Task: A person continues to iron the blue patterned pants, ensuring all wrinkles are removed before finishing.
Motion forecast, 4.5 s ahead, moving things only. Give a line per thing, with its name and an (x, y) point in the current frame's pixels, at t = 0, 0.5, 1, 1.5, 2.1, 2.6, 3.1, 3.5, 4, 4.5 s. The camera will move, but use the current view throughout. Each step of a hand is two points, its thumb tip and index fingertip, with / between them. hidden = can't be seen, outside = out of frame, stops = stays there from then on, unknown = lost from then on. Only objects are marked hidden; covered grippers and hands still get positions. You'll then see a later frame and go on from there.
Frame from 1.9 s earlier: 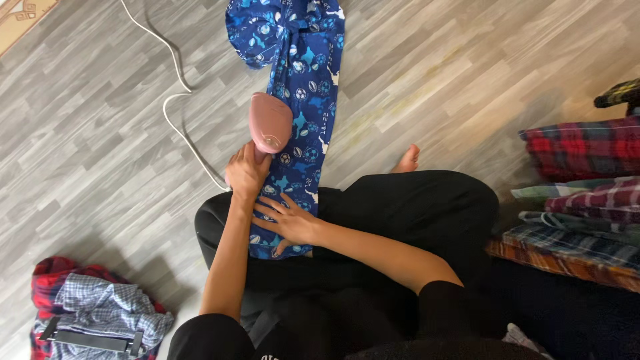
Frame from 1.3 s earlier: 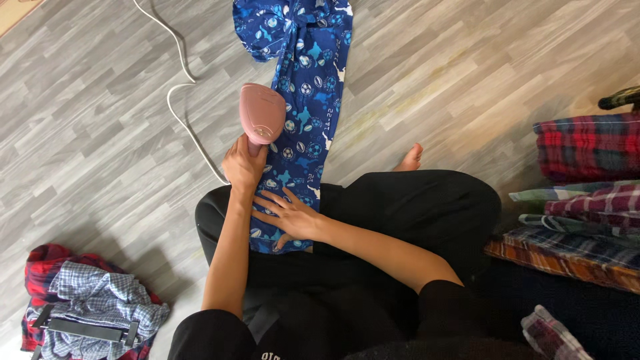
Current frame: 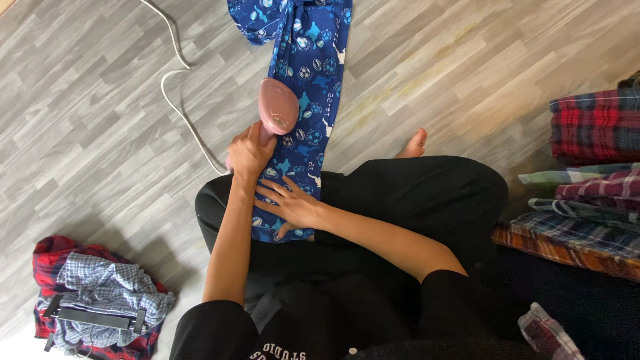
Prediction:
right hand: (279, 244)/(252, 201) (278, 244)/(251, 200) (281, 242)/(252, 201) (281, 243)/(252, 200) (280, 244)/(253, 199) (281, 244)/(252, 201) (280, 244)/(253, 200) (274, 244)/(252, 195) (273, 245)/(251, 193) (270, 202)/(261, 185)

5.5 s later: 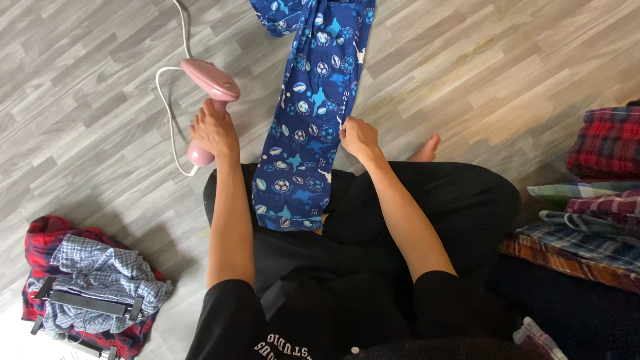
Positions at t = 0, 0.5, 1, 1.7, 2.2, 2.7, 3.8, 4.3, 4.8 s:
pink handheld steam iron: (213, 105) (229, 110) (235, 116) stops
blue patterned pants: (316, 95) (312, 96) (313, 98) (309, 101) (316, 86) (315, 56) (322, 62) stops
left hand: (223, 115)/(210, 104) (239, 119)/(230, 114) (292, 142)/(274, 135) (279, 128)/(280, 126) (279, 123)/(277, 127) (282, 136)/(280, 131) (286, 141)/(276, 128) (295, 141)/(294, 134) (286, 133)/(286, 136)
right hand: (341, 133)/(345, 131) (338, 126)/(342, 124) (324, 120)/(337, 106) (320, 125)/(332, 108) (340, 99)/(345, 78) (338, 103)/(339, 92) (332, 135)/(350, 128) (310, 136)/(326, 147) (318, 135)/(334, 136)

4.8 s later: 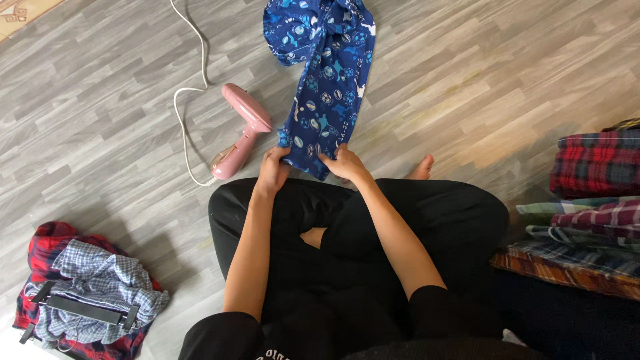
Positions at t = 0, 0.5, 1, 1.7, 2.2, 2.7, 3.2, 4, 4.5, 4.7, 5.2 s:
blue patterned pants: (329, 80) (327, 85) (329, 89) stops
left hand: (293, 146)/(293, 148) (286, 142)/(291, 137) (295, 145)/(295, 150) (303, 155)/(298, 148) (299, 153)/(293, 144) (305, 156)/(302, 151) (303, 155)/(301, 150) (296, 150)/(294, 145) stops
right hand: (322, 151)/(337, 153) (313, 146)/(332, 136) (315, 160)/(330, 137) (320, 166)/(325, 143) (320, 164)/(324, 145) (319, 166)/(324, 147) (320, 167)/(323, 147) stops

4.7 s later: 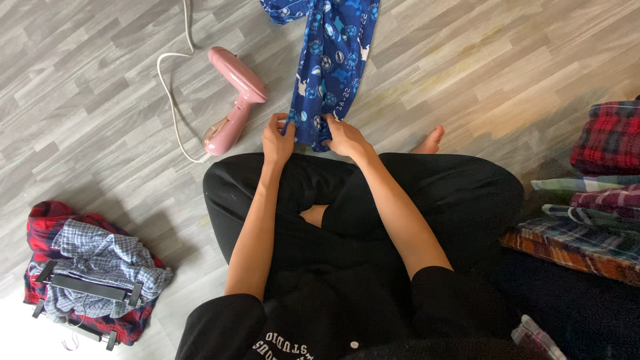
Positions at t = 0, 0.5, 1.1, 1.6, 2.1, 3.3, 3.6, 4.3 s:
blue patterned pants: (331, 56) (331, 57) (332, 62) (333, 72) (332, 76) (333, 67) stops
left hand: (290, 125)/(288, 117) (290, 123)/(288, 115) (301, 128)/(300, 123) (307, 134)/(304, 128) (308, 136)/(305, 127) (290, 124)/(291, 118) (295, 125)/(296, 119) (300, 130)/(300, 126)

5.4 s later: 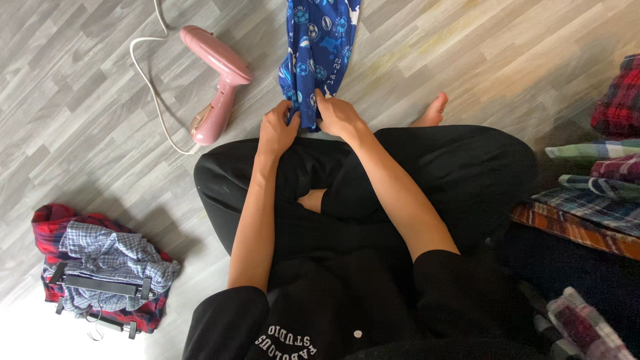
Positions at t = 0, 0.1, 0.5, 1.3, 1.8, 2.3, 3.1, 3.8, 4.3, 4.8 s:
blue patterned pants: (319, 42) (319, 42) (318, 45) (317, 55) (316, 55) (316, 54) (316, 55) (316, 61) (313, 70) (311, 77)

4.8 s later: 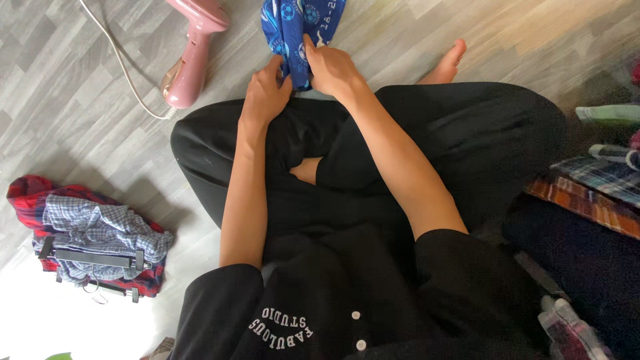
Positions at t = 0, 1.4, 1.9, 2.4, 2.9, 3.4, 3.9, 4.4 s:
blue patterned pants: (301, 22) (299, 26) (299, 14) outside outside outside outside (310, 37)
left hand: (286, 78)/(281, 78) (287, 77)/(283, 76) (281, 75)/(275, 77) (243, 55)/(246, 53) (276, 83)/(262, 46) (314, 103)/(316, 80) (277, 77)/(288, 68) (295, 104)/(300, 115)
right hand: (320, 74)/(305, 34) (317, 69)/(308, 31) (312, 74)/(303, 32) (305, 37)/(304, 26) (326, 74)/(342, 52) (349, 35)/(375, 9) (344, 65)/(361, 43) (344, 4)/outside

